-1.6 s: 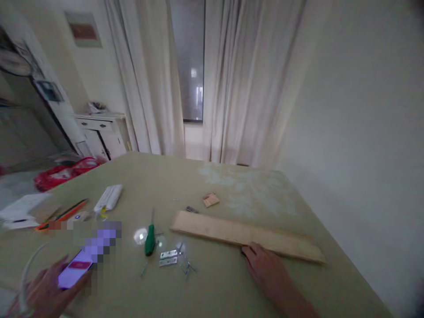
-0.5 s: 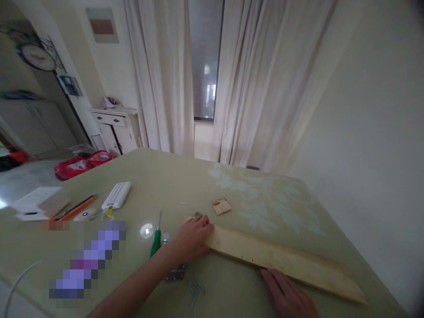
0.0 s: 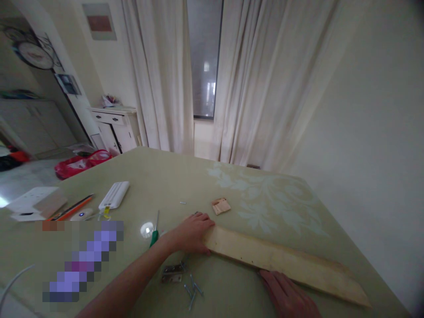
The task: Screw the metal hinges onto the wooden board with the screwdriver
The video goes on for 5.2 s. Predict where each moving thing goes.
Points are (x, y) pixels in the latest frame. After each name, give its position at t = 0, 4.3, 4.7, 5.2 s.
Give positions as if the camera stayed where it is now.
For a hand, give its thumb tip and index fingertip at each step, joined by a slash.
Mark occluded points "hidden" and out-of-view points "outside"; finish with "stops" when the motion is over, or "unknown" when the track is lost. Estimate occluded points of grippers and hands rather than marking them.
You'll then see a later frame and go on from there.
small metal hinge: hidden (257, 286) (265, 304) (268, 283)
right hand: (284, 289)/(262, 273) (263, 286)/(262, 292) (263, 313)/(265, 306) (273, 287)/(271, 287)

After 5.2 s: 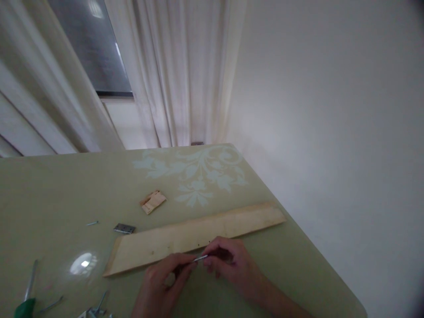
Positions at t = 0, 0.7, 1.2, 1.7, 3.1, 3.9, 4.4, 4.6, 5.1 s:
small metal hinge: (201, 258) (204, 265) (203, 265) (205, 271) (198, 258) (216, 246) (207, 247) stops
left hand: (192, 267)/(198, 261) (198, 266)/(200, 257) (201, 274)/(202, 262) (201, 280)/(203, 270) (194, 263)/(192, 267) (200, 282)/(212, 280) (192, 271)/(204, 255) (191, 272)/(205, 254) (189, 267)/(203, 251)
right hand: (202, 262)/(202, 261) (206, 268)/(206, 258) (202, 279)/(204, 257) (201, 291)/(206, 266) (201, 278)/(205, 267) (218, 242)/(221, 246) (207, 241)/(208, 246) (206, 242)/(210, 240) (211, 255)/(206, 247)

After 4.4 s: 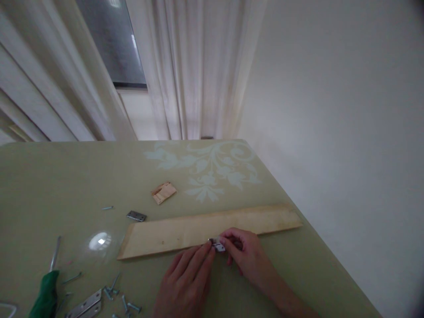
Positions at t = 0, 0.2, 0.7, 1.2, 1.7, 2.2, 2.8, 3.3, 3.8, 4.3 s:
small metal hinge: (218, 244) (216, 244) (215, 243) (214, 240) (215, 241) (217, 242) (219, 244) (228, 293) (220, 246) (213, 242)
left hand: (203, 267)/(215, 252) (201, 267)/(215, 251) (199, 261)/(213, 247) (201, 247)/(211, 242) (209, 247)/(210, 247) (208, 252)/(213, 246) (214, 244)/(216, 247) (219, 308)/(214, 294) (204, 253)/(203, 253) (202, 268)/(217, 255)
right hand: (218, 238)/(218, 243) (216, 238)/(221, 237) (220, 252)/(216, 244) (222, 242)/(218, 244) (221, 243)/(219, 244) (222, 244)/(218, 242) (224, 252)/(220, 244) (237, 281)/(238, 293) (223, 240)/(223, 241) (215, 237)/(217, 242)

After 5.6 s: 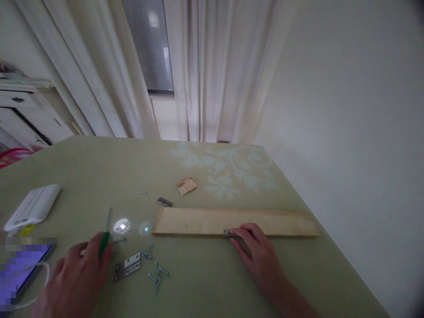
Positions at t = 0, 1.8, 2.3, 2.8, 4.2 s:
silver screw: hidden (189, 262) (189, 262) hidden (218, 223)
right hand: (236, 239)/(232, 233) (243, 245)/(231, 232) (242, 246)/(232, 227) (242, 246)/(231, 229) (240, 243)/(231, 231)

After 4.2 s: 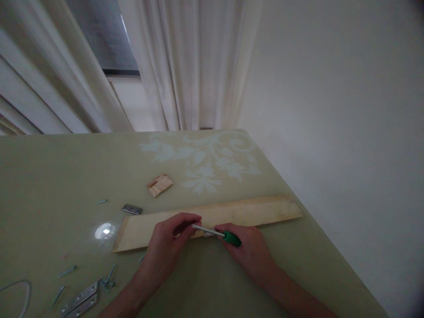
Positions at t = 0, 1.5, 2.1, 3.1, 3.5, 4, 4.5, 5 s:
green-handled screwdriver: (227, 237) (260, 207) (224, 202) (216, 205) (205, 211) (195, 217) (195, 225) (211, 222)
silver screw: (194, 226) hidden (206, 229) stops
left hand: (197, 224)/(201, 220) (205, 230)/(209, 231) (207, 232)/(208, 234) (207, 231)/(208, 234) (206, 231)/(209, 231) (205, 238)/(205, 238) stops
right hand: (223, 240)/(213, 229) (263, 212)/(265, 206) (213, 204)/(222, 193) (211, 212)/(209, 186) (206, 212)/(201, 197) (206, 219)/(181, 199) (203, 232)/(178, 207) (209, 224)/(214, 218)

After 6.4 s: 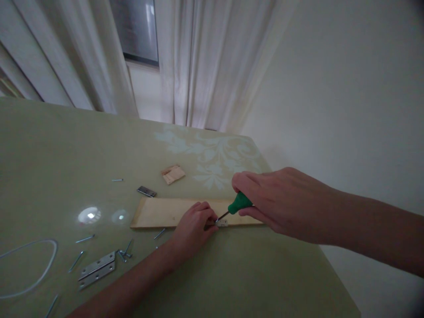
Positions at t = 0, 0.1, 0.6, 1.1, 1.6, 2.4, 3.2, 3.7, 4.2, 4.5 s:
right hand: (241, 208)/(246, 198) (238, 210)/(248, 198) (240, 208)/(240, 199) (233, 210)/(243, 197) (232, 215)/(238, 202) (239, 209)/(247, 205) (236, 211)/(249, 208) (246, 210)/(252, 203) (233, 208)/(247, 202) (248, 209)/(241, 201)

